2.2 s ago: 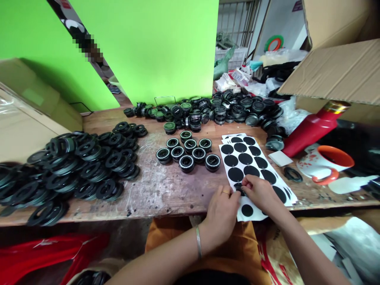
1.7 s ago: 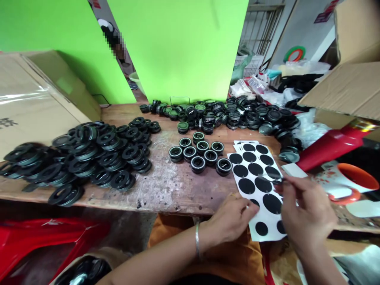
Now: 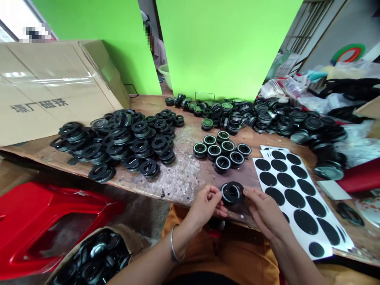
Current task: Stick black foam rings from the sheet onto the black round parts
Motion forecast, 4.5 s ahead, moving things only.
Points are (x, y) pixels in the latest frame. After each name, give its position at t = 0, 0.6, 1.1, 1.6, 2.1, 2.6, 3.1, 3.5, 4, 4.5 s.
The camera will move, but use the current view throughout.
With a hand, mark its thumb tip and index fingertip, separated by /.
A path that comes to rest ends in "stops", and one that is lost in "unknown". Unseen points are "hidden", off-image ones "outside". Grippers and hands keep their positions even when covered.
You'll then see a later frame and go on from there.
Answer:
white sheet of black foam rings: (291, 204) (291, 204) (291, 204) (291, 204) (291, 204) (291, 204) (291, 204) (291, 204) (298, 202) (313, 205)
black round part: (232, 196) (232, 196) (232, 196) (230, 197) (231, 198) (230, 198) (155, 141) (154, 136) stops
black foam ring: (233, 192) (231, 193) (231, 193) (230, 193) (231, 195) (230, 194) (155, 138) (154, 133) stops
left hand: (225, 191)/(219, 194) (225, 189)/(220, 196) (224, 190)/(221, 196) (225, 190)/(220, 191) (226, 192)/(224, 189) (229, 191)/(227, 189) (148, 139)/(147, 140) (156, 140)/(146, 134) (232, 179)/(226, 169) (280, 201)/(267, 192)
right hand: (243, 190)/(241, 189) (240, 189)/(238, 188) (238, 189)/(238, 189) (239, 190)/(240, 195) (234, 187)/(239, 191) (227, 182)/(234, 194) (259, 213)/(261, 226) (311, 222)/(309, 228) (316, 225)/(323, 222) (326, 234)/(321, 230)

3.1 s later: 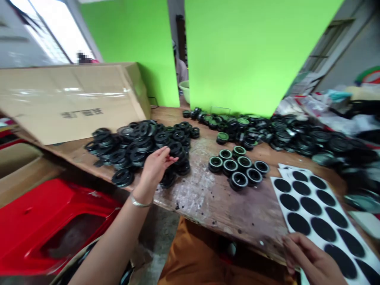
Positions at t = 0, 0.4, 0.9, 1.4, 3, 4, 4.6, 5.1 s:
white sheet of black foam rings: (318, 230) (318, 230) (330, 234) (351, 240) (325, 232) (326, 228) (317, 230) (317, 230)
black round part: (239, 180) (239, 180) (239, 180) (239, 180) (239, 180) (239, 180) (239, 180) (234, 202)
black foam ring: (340, 260) (340, 260) (340, 260) (340, 260) (327, 248) hidden (229, 203) (216, 192)
left hand: (170, 148)/(169, 149) (177, 149)/(168, 143) (253, 197)/(246, 185) (309, 229)/(291, 216) (340, 234)/(329, 228) outside/(339, 242) (237, 203)/(231, 204) (218, 203)/(214, 196)
right hand: (283, 240)/(286, 256) (350, 261)/(347, 268) (356, 267)/(365, 265) (373, 281)/(363, 274) (345, 248)/(335, 239) unknown

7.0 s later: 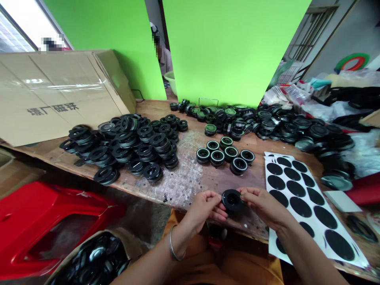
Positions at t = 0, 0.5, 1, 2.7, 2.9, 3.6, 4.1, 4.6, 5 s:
left hand: (225, 194)/(221, 201) (225, 194)/(221, 201) (228, 195)/(220, 198) (163, 121)/(155, 119) (169, 116)/(163, 114) (295, 195)/(287, 189) (298, 186)/(289, 185) (289, 187)/(283, 184) (279, 180)/(277, 183)
right hand: (237, 196)/(235, 200) (237, 196)/(236, 201) (238, 196)/(244, 203) (320, 227)/(319, 238) (336, 231)/(336, 236) (306, 207)/(308, 202) (292, 194)/(292, 192) (292, 193)/(291, 197) (296, 202)/(296, 209)

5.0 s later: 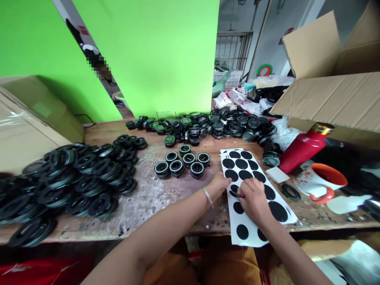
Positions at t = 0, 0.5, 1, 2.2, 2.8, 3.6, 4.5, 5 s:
white sheet of black foam rings: (245, 199) (234, 199) stops
black round part: (197, 169) (197, 169) (195, 172) (191, 214) stops
black foam ring: (236, 192) (231, 200) (171, 204) (199, 199) (197, 210) stops
left hand: (233, 175)/(233, 179) (226, 199)/(221, 192) (163, 217)/(165, 212) (176, 198)/(173, 199) (182, 208)/(182, 215) (182, 208)/(182, 215) (181, 207)/(182, 215) (186, 207)/(184, 207)
right hand: (243, 192)/(243, 198) (227, 204)/(243, 207) (192, 176)/(194, 173) (203, 200)/(203, 204) (200, 205)/(201, 210) (196, 206)/(198, 209) (195, 207)/(197, 211) (199, 206)/(203, 213)

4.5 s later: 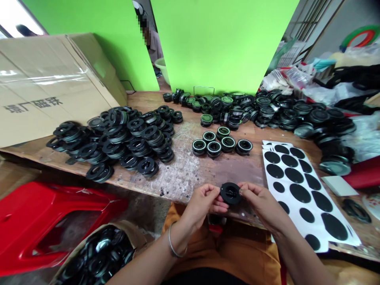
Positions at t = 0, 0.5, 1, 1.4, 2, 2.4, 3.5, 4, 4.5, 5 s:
black round part: (230, 196) (231, 195) (231, 195) (230, 199) (139, 119) stops
black foam ring: (230, 192) (231, 192) (231, 192) (230, 195) (138, 115) stops
black foam ring: (300, 193) (300, 193) (300, 193) (300, 193) (300, 193) (300, 193) (331, 187) (326, 186) (324, 185) (317, 185)
left hand: (224, 186)/(220, 193) (228, 187)/(222, 186) (229, 185)/(222, 188) (233, 193)/(222, 189) (127, 113)/(126, 118) (198, 156)/(194, 154) (306, 196)/(301, 190) (302, 195)/(298, 189) (293, 194)/(292, 191) (295, 204)/(298, 192)
right hand: (238, 190)/(238, 194) (240, 190)/(244, 198) (231, 183)/(236, 191) (234, 186)/(235, 197) (244, 203)/(243, 209) (279, 198)/(276, 196) (308, 189)/(306, 194) (300, 189)/(299, 197) (300, 188)/(298, 195) (302, 186)/(301, 189)

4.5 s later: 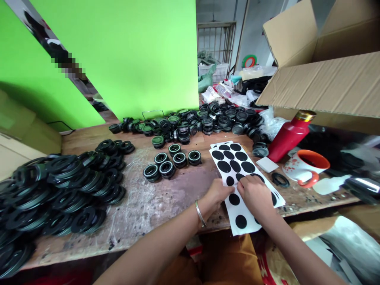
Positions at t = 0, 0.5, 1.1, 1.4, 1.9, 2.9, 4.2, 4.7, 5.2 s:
black round part: (167, 169) (167, 169) (167, 169) (167, 169) (168, 185) (174, 213) stops
black foam ring: (240, 178) (239, 179) (227, 179) (110, 211) (47, 242) (139, 234) (141, 227) (139, 228) (143, 225)
left hand: (237, 190)/(236, 187) (241, 198)/(241, 186) (231, 184)/(235, 187) (160, 195)/(166, 194) (126, 221)/(130, 213) (178, 227)/(181, 217) (170, 207)/(173, 214) (171, 208)/(173, 214) (174, 208)/(172, 214)
right hand: (242, 182)/(243, 189) (244, 179)/(244, 182) (251, 177)/(250, 174) (181, 204)/(170, 199) (170, 188)/(168, 188) (189, 210)/(196, 216) (190, 207)/(195, 210) stops

